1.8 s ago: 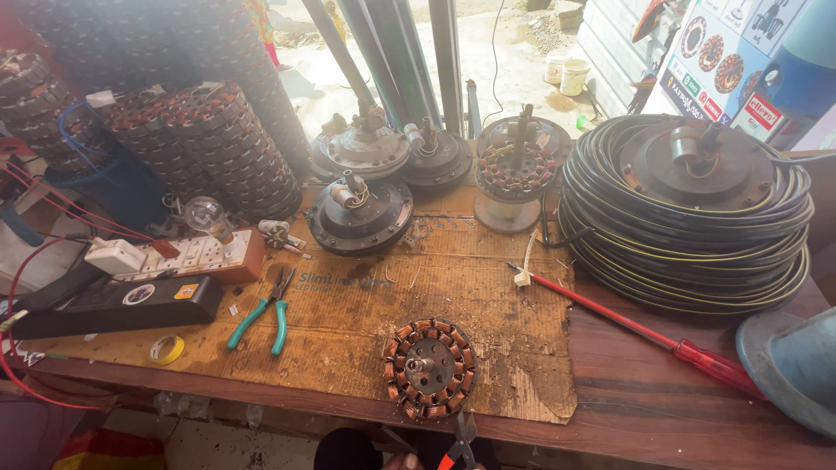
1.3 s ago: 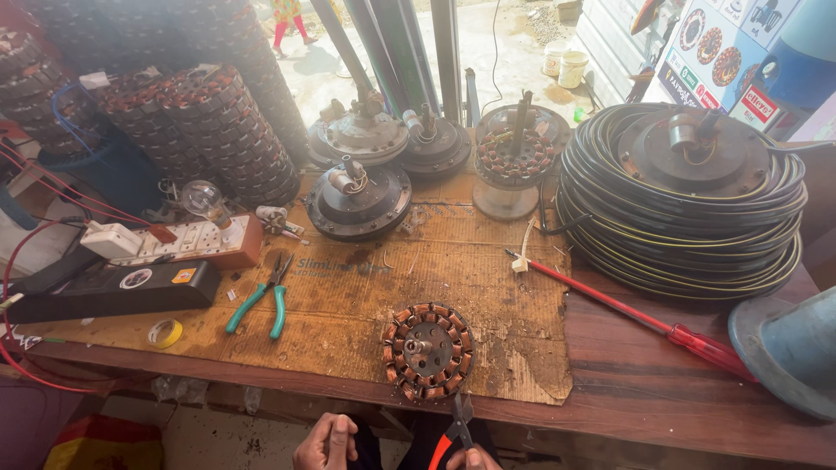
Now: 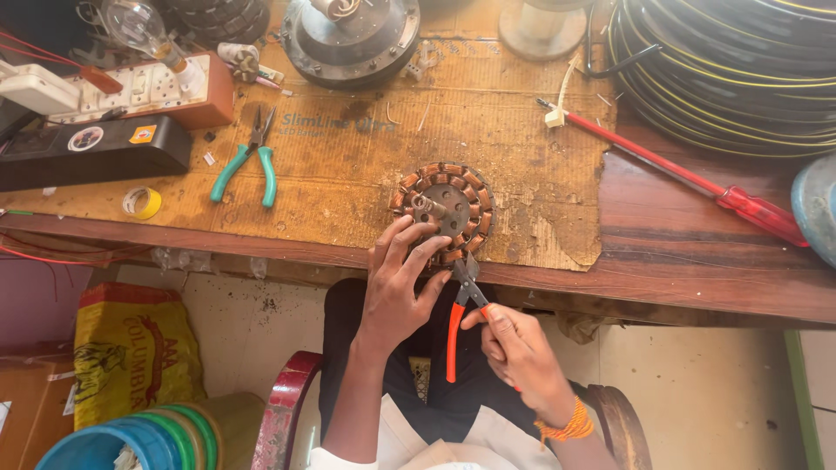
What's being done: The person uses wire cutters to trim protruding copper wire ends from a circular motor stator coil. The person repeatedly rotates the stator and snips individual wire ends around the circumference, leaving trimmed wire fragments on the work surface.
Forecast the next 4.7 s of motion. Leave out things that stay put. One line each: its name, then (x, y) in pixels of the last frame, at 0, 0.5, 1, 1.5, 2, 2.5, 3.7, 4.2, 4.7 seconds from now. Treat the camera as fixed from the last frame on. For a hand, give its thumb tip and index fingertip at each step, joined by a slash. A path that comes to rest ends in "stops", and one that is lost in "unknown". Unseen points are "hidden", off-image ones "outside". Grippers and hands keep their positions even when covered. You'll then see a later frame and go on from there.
circular motor stator with copper coils: (441, 213) (449, 213) (447, 219) (439, 207) (454, 207) (445, 207) (445, 214) (464, 224) (469, 224)
orange-handled wire cutters: (468, 300) (468, 295) (472, 301) (483, 291) (481, 287) (480, 286) (451, 296) (448, 297) (452, 306)
left hand: (447, 275)/(445, 239) (444, 269)/(450, 240) (447, 277)/(448, 248) (446, 265)/(458, 245) (437, 268)/(459, 263) (432, 260)/(441, 240) (374, 309)/(367, 285) (503, 224)/(505, 184) (499, 210)/(518, 189)
right hand: (493, 309)/(467, 329) (489, 301)/(469, 313) (480, 313)/(475, 314) (487, 303)/(493, 311) (495, 300)/(485, 306) (507, 311)/(487, 296) (441, 337)/(417, 332) (451, 323)/(411, 330) (441, 338)/(429, 343)

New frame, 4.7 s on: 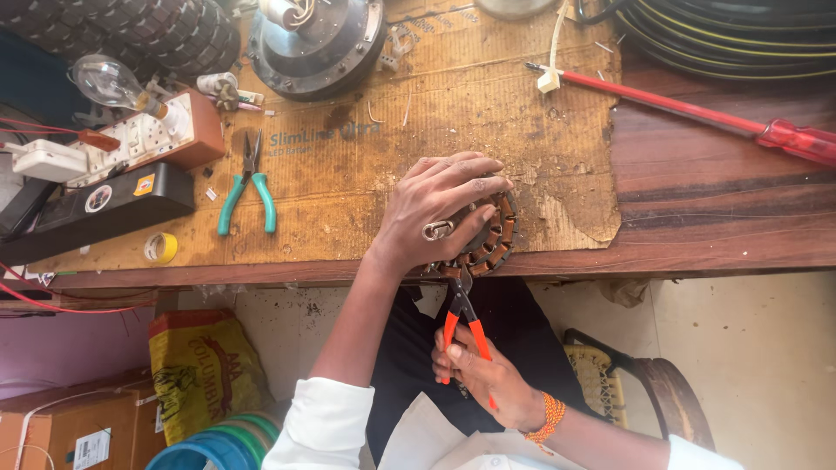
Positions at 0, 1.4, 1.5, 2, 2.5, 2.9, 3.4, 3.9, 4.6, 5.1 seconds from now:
circular motor stator with copper coils: (464, 226) (459, 222) (464, 224) (447, 229) (443, 221) (444, 223) (444, 223) (444, 223) (453, 226) (454, 223)
orange-handled wire cutters: (461, 311) (501, 304) (544, 306) (565, 315) (550, 319) (491, 352) (489, 331) (475, 321) (493, 305) (482, 300)
left hand: (490, 209)/(505, 184) (479, 207)/(486, 180) (489, 208)/(489, 173) (447, 289)/(434, 261) (431, 268)/(425, 250) (452, 342)/(454, 324) (470, 343)/(486, 366) (430, 273)/(382, 207) (492, 231)/(472, 170) (491, 226)/(477, 173)
right hand: (452, 347)/(444, 351) (475, 344)/(470, 332) (502, 335)/(498, 317) (513, 318)/(519, 310) (499, 328)/(505, 318) (476, 369)/(475, 350) (494, 328)/(495, 318) (499, 331)/(479, 332) (517, 313)/(501, 314) (501, 315)/(507, 313)

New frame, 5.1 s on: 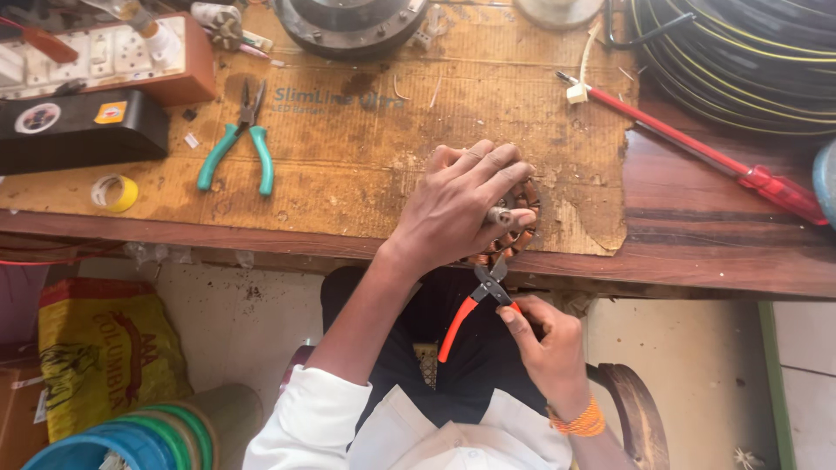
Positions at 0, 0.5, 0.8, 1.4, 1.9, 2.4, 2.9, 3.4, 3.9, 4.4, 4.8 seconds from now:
circular motor stator with copper coils: (486, 213) (483, 214) (485, 215) (492, 212) (492, 212) (486, 200) (483, 198) (467, 204) (453, 185) (453, 185) (460, 200)
orange-handled wire cutters: (486, 295) (482, 298) (479, 299) (474, 304) (474, 298) (465, 296) (468, 309) (553, 329) (575, 279) (502, 284) (477, 280)
left hand: (530, 220)/(520, 166) (526, 240)/(523, 169) (526, 241)/(526, 171) (448, 368)/(443, 358) (435, 364)/(413, 375) (530, 216)/(519, 148) (505, 184)/(518, 147) (494, 188)/(509, 158) (514, 301)/(541, 312) (441, 296)/(438, 306) (506, 194)/(499, 131)
right hand: (507, 311)/(508, 310) (509, 328)/(485, 302) (510, 332)/(489, 303) (505, 337)/(488, 303) (471, 321)/(436, 331) (446, 326)/(434, 336) (442, 328)/(455, 342) (541, 330)/(529, 334) (595, 295)/(555, 286) (534, 304)/(513, 296) (513, 295)/(487, 303)

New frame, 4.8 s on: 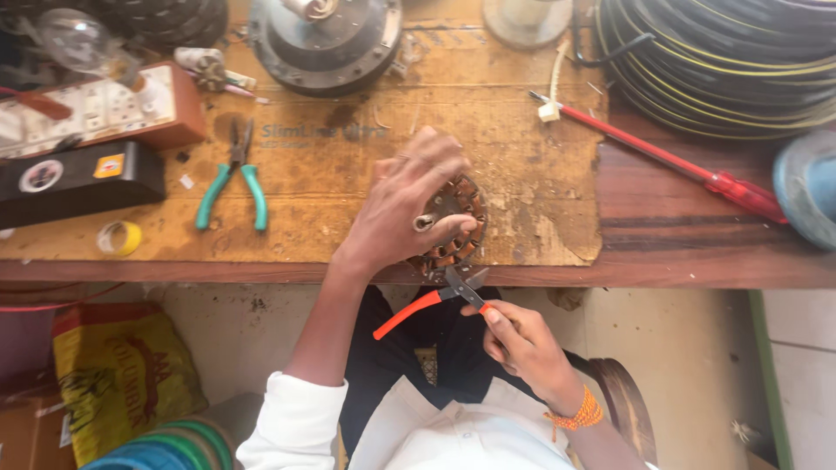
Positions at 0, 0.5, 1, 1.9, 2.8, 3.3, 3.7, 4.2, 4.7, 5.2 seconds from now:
orange-handled wire cutters: (456, 295) (439, 289) (428, 293) (430, 306) (438, 310) (501, 333) (493, 307) (462, 314) (447, 293) (442, 292)
left hand: (474, 222)/(465, 161) (472, 200)/(473, 178) (473, 213)/(469, 163) (408, 360)/(398, 367) (456, 206)/(472, 168) (457, 239)/(443, 176) (465, 324)/(485, 364) (429, 286)/(400, 228) (484, 207)/(479, 170) (485, 200)/(481, 175)
right hand: (490, 310)/(467, 315) (465, 301)/(463, 304) (457, 307)/(447, 315) (432, 327)/(399, 329) (425, 320)/(433, 318) (494, 345)/(487, 337) (511, 313)/(494, 305) (493, 328)/(472, 332) (482, 308)/(460, 314) (466, 306)/(463, 298)

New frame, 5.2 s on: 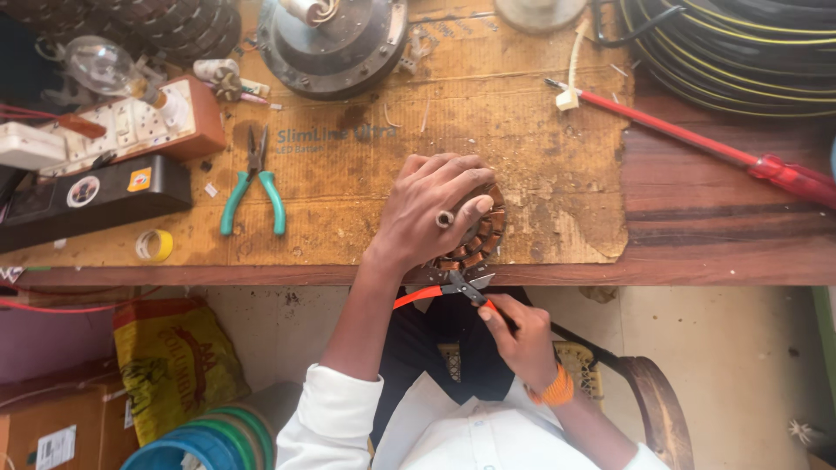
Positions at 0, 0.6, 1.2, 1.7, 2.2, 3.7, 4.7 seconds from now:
orange-handled wire cutters: (458, 291) (455, 288) (471, 288) (462, 287) (459, 286) (450, 296) (483, 300)
left hand: (491, 199)/(488, 173) (400, 249)/(390, 223) (475, 228)/(447, 171) (461, 209)/(461, 168) (399, 335)/(395, 321) (442, 265)/(393, 202) (495, 224)/(475, 163)
right hand: (482, 305)/(481, 297) (495, 315)/(479, 302) (506, 316)/(496, 295) (504, 310)/(496, 287) (504, 321)/(501, 284) (442, 333)/(415, 325) (467, 314)/(467, 312)

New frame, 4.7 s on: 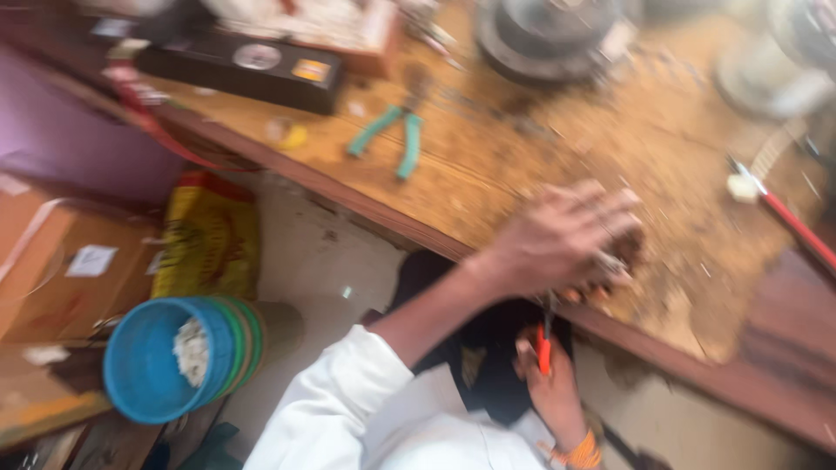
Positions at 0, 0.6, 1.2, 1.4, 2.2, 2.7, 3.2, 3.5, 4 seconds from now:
orange-handled wire cutters: (545, 337) (630, 371) (558, 346) (557, 335) (540, 323) (543, 325) (543, 325) (521, 323) (544, 334)
left hand: (626, 278)/(640, 211) (585, 394)/(590, 425) (562, 296)/(559, 213) (612, 273)/(630, 193) (595, 246)/(637, 219) (492, 360)/(488, 353) (493, 357)/(466, 367) (579, 295)/(580, 197) (601, 249)/(604, 190)
right hand: (523, 342)/(521, 340) (644, 391)/(635, 364) (591, 375)/(572, 354) (593, 366)/(571, 345) (558, 349)/(550, 338) (553, 374)/(546, 335) (537, 349)/(499, 331) (499, 346)/(489, 342) (527, 345)/(535, 337)

